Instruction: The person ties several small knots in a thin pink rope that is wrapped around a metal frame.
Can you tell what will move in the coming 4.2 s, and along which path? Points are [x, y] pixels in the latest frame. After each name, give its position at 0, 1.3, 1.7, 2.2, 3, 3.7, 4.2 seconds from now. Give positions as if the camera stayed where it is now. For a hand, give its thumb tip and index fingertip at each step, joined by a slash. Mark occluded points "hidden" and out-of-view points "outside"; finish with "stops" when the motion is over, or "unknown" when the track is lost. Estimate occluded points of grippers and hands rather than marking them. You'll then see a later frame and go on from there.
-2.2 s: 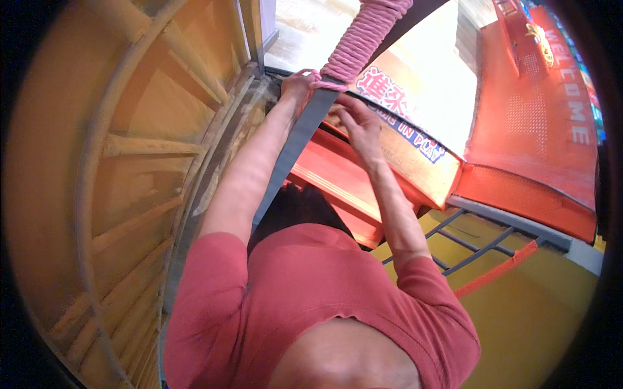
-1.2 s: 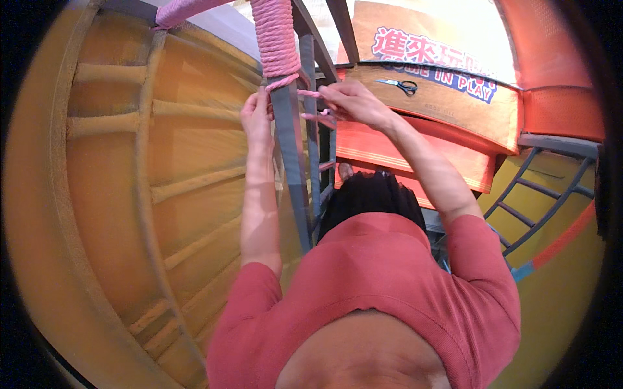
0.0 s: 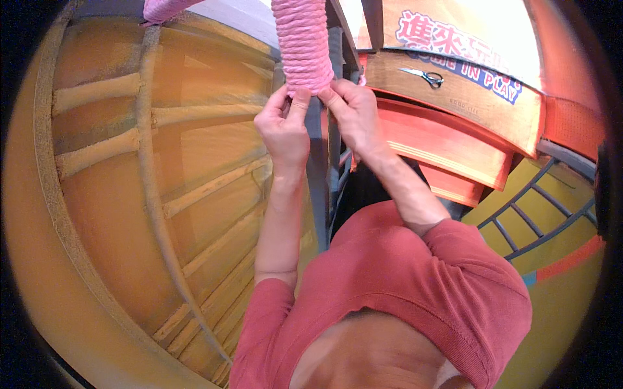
pink rope: [311, 86] [408, 127] [404, 183] [295, 72] [308, 75] [281, 76] [303, 80]
left hand: [306, 84]/[307, 80] [334, 51]/[300, 59] [330, 82]/[298, 51] [275, 64]/[289, 65] [317, 64]/[323, 66] [293, 65]/[295, 68] [271, 60]/[280, 54]
right hand: [320, 88]/[320, 90] [486, 198]/[484, 211] [480, 208]/[477, 221] unknown

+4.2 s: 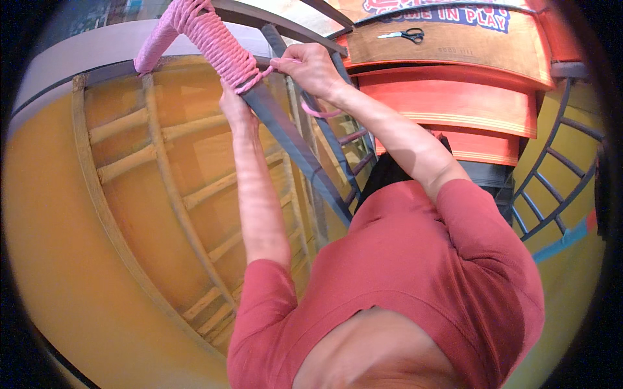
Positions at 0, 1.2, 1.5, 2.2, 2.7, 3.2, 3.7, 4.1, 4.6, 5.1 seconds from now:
pink rope: [257, 78] [256, 85] [258, 87] [259, 93] [279, 72] [259, 57] [274, 53] [252, 47] [285, 65] [273, 77]
left hand: [231, 73]/[239, 65] [220, 81]/[247, 65] [238, 93]/[258, 93] [230, 80]/[242, 72] [239, 62]/[253, 59] [275, 45]/[268, 65] [279, 55]/[270, 50] [272, 47]/[259, 54] [275, 52]/[260, 49] [289, 75]/[279, 65]
right hand: [275, 62]/[283, 68] [259, 86]/[271, 79] [262, 75]/[268, 70] [248, 104]/[274, 86] [290, 70]/[308, 83] [277, 71]/[286, 85] [272, 69]/[285, 79] [279, 72]/[295, 84] [278, 69]/[286, 79] [255, 89]/[274, 95]

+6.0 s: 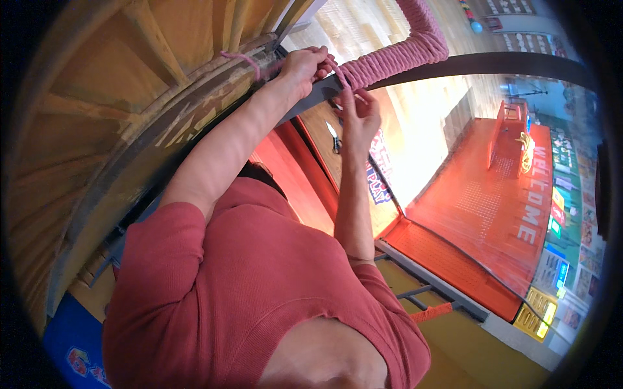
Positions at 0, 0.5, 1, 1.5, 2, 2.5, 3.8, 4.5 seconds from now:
pink rope: [340, 76] [341, 77] [337, 77] [339, 74] [381, 111] [345, 35] [338, 85] [373, 154]
left hand: [329, 47]/[330, 54] [337, 52]/[335, 62] [329, 64]/[331, 73] [329, 66]/[324, 78] [368, 96]/[374, 81] [322, 33]/[331, 41] [334, 83]/[326, 93] [363, 149]/[364, 144]
right hand: [349, 90]/[355, 90] [354, 83]/[347, 84] [316, 86]/[327, 74] [300, 83]/[295, 80] [413, 124]/[388, 133] [463, 194]/[440, 93] [313, 105]/[309, 104] [391, 163]/[374, 177]

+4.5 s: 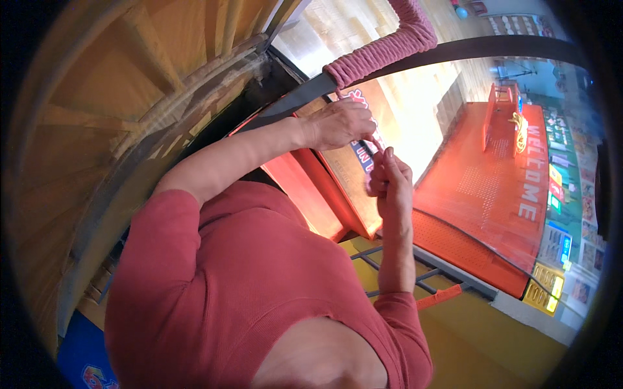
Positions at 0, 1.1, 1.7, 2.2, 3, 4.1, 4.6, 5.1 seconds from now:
pink rope: [375, 142] [319, 79] [324, 84] [323, 80] [322, 82] [301, 76] [303, 84] [306, 75]
left hand: [365, 137]/[366, 133] [320, 39]/[317, 53] [333, 70]/[326, 80] [329, 71]/[331, 71] [328, 78]/[323, 61] [318, 68]/[298, 66] [307, 66]/[292, 63] [310, 64]/[298, 60]
right hand: [393, 148]/[378, 163] [362, 87]/[367, 80] [340, 87]/[344, 84] [329, 88]/[346, 81] [343, 90]/[330, 80] [318, 75]/[284, 62] [321, 77]/[292, 64] [326, 76]/[303, 61]

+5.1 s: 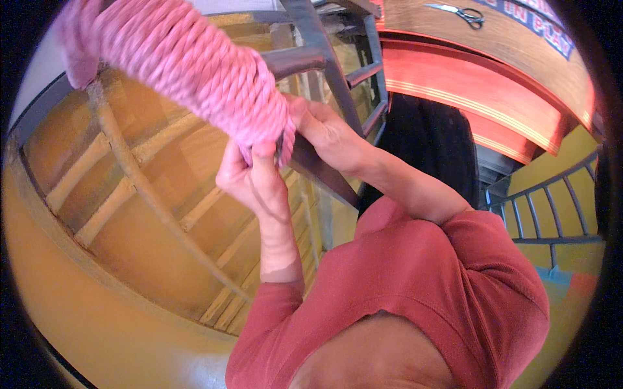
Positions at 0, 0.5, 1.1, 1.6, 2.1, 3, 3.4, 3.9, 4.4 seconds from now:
pink rope: [280, 128] [226, 135] [281, 149] [282, 139] [276, 151] [280, 95] [276, 102] [301, 83] [331, 49]
left hand: [260, 128]/[260, 118] [181, 210]/[220, 228] [184, 179]/[215, 198] [179, 156]/[200, 167] [182, 159]/[193, 165] [185, 86]/[191, 86] [202, 99]/[209, 106] [230, 70]/[236, 71] [304, 28]/[316, 28]
right hand: [291, 98]/[262, 115] [312, 33]/[246, 59] [249, 72]/[257, 71] [279, 72]/[299, 64] [299, 83]/[277, 79] [329, 99]/[348, 89] [317, 93]/[318, 69] [343, 88]/[341, 51] [342, 78]/[303, 52]

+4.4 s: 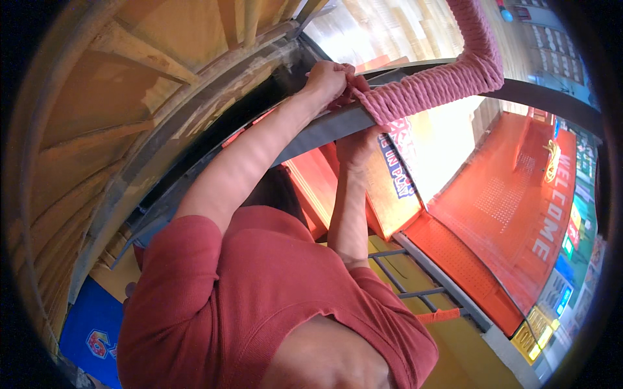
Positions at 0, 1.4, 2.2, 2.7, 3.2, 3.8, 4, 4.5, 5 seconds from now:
pink rope: [366, 99] [400, 135] [401, 135] [362, 95] [364, 100] [371, 118] [377, 122] [381, 119] [375, 124]
left hand: [354, 70]/[361, 80] [382, 111]/[381, 89] [406, 144]/[406, 140] [361, 84]/[357, 85] [359, 81]/[351, 86] [358, 76]/[352, 86] [371, 83]/[358, 87] [385, 87]/[383, 95] [368, 116]/[374, 92]
right hand: [393, 126]/[358, 83] [418, 145]/[408, 162] [421, 128]/[424, 159] [387, 126]/[374, 129] [347, 97]/[365, 75] [386, 134]/[376, 147] [398, 133]/[386, 147] [391, 137]/[379, 156] [359, 90]/[356, 109]

